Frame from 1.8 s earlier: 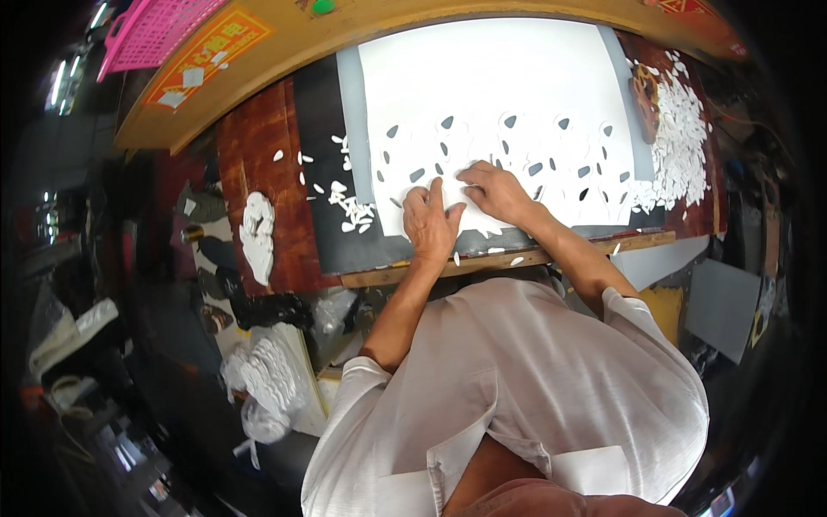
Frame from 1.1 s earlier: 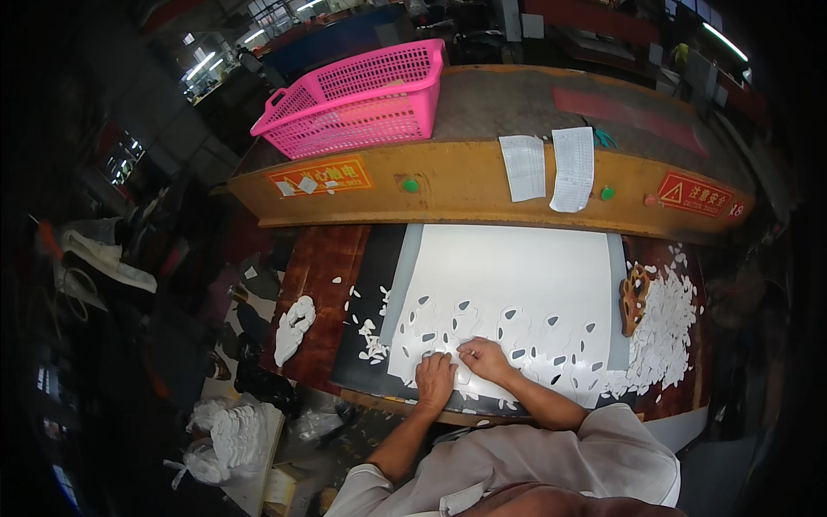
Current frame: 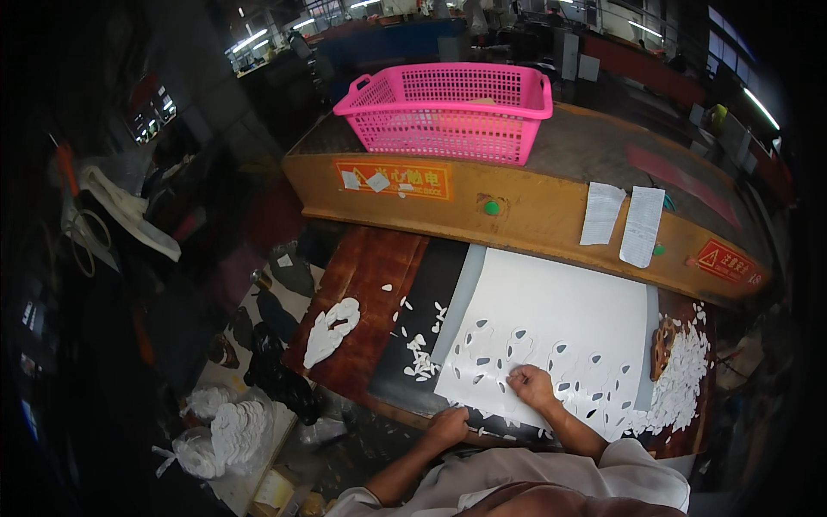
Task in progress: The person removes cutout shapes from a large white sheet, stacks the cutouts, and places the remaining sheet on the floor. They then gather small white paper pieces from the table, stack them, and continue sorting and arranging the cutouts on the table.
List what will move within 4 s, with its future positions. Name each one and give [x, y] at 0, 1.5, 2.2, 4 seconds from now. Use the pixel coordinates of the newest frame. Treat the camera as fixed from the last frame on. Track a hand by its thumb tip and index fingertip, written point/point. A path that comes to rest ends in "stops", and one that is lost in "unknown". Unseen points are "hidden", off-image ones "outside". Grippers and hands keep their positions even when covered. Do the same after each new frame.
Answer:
left hand: [463, 422]/[464, 418] [532, 379]/[527, 369] [566, 384]/[567, 374] [553, 428]/[555, 436]
right hand: [510, 377]/[514, 375] [561, 411]/[560, 408] [590, 405]/[588, 402] [588, 408]/[587, 414]

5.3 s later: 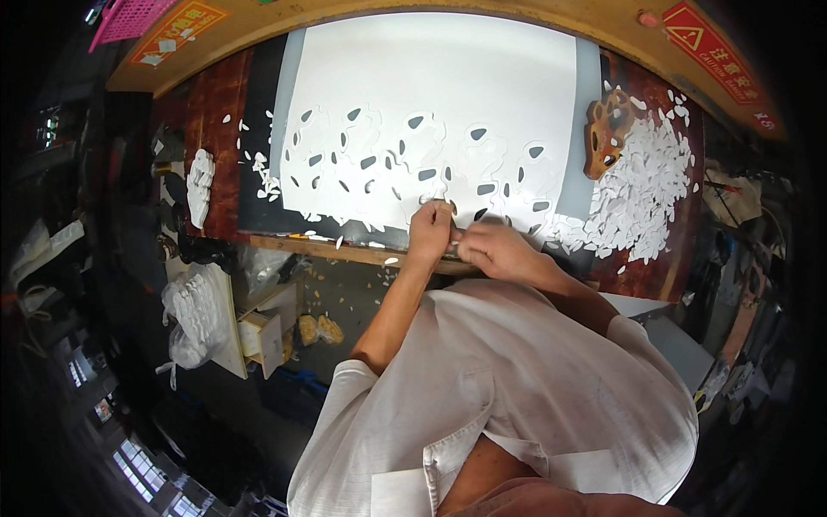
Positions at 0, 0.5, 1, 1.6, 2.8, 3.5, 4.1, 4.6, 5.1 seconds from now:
large white die-cut sheet: [429, 119] [433, 125] [427, 116] [440, 112] [437, 131] [453, 129] [442, 128] [403, 142] [389, 135]
stack of white cutout shapes: hidden hidden hidden hidden [538, 167] [539, 186] [557, 171] outside [422, 155]
left hand: [451, 205]/[455, 213] [449, 179]/[460, 179] [469, 180]/[467, 177] [467, 202]/[466, 211] [492, 208]/[487, 215] [522, 206]/[524, 216] [521, 208]/[517, 215] [498, 228]/[496, 209] [410, 196]/[404, 188]
right hand: [468, 252]/[466, 250] [478, 159]/[473, 150] [479, 165]/[476, 157] [528, 280]/[530, 280] [552, 210]/[532, 188] [536, 250]/[526, 208] [565, 168]/[561, 154] outside/[635, 11] [462, 193]/[420, 181]

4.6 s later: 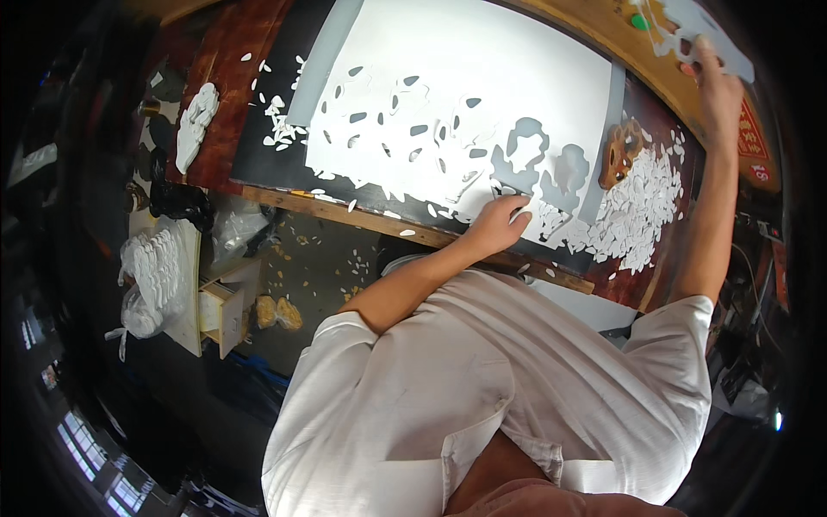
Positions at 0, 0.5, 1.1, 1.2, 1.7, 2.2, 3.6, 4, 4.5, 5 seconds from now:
large white die-cut sheet: [459, 103] [447, 93] [454, 82] [453, 82] [435, 98] [420, 96] [441, 87] [434, 76] [435, 80] [439, 62]
stack of white cutout shapes: [691, 32] [460, 125] [462, 126] [483, 114] outside [441, 0] outside [336, 113] outside [351, 24]
left hand: [522, 207]/[521, 190] [440, 163]/[433, 154] [447, 150]/[458, 167] [439, 151]/[450, 169] [451, 164]/[456, 175] [370, 188]/[379, 197] [373, 160]/[388, 158] [324, 148]/[345, 139] [331, 151]/[350, 151] [324, 88]/[311, 45]
right hand: [688, 37]/[680, 53] [491, 170]/[456, 149] [477, 169]/[461, 138] [493, 126]/[490, 121] outside [443, 0]/outside outside [341, 153]/[329, 128] outside outside

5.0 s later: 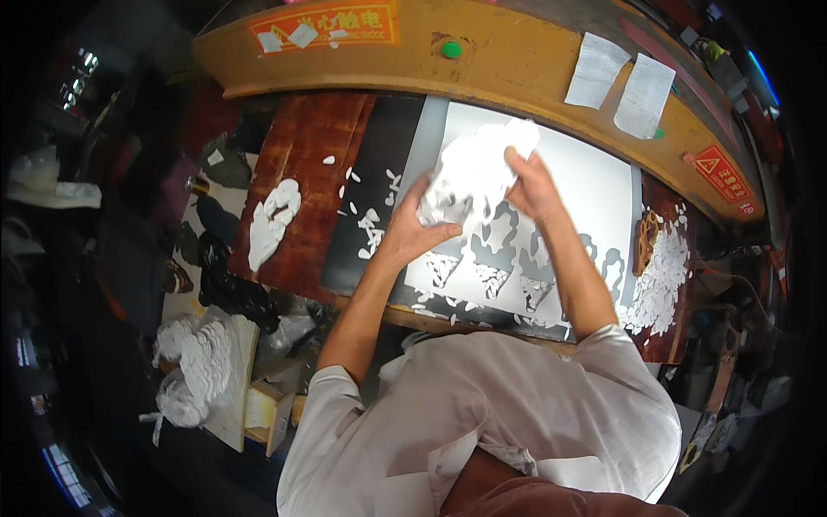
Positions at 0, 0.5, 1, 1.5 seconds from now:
stack of white cutout shapes: [474, 171] [483, 225] [480, 233] [484, 224]
left hand: [454, 228]/[431, 182] [455, 240]/[443, 217] [459, 238]/[451, 208] [468, 235]/[470, 211]
right hand: [509, 149]/[494, 137] [517, 234]/[514, 215] [506, 239]/[501, 217] [499, 237]/[490, 214]

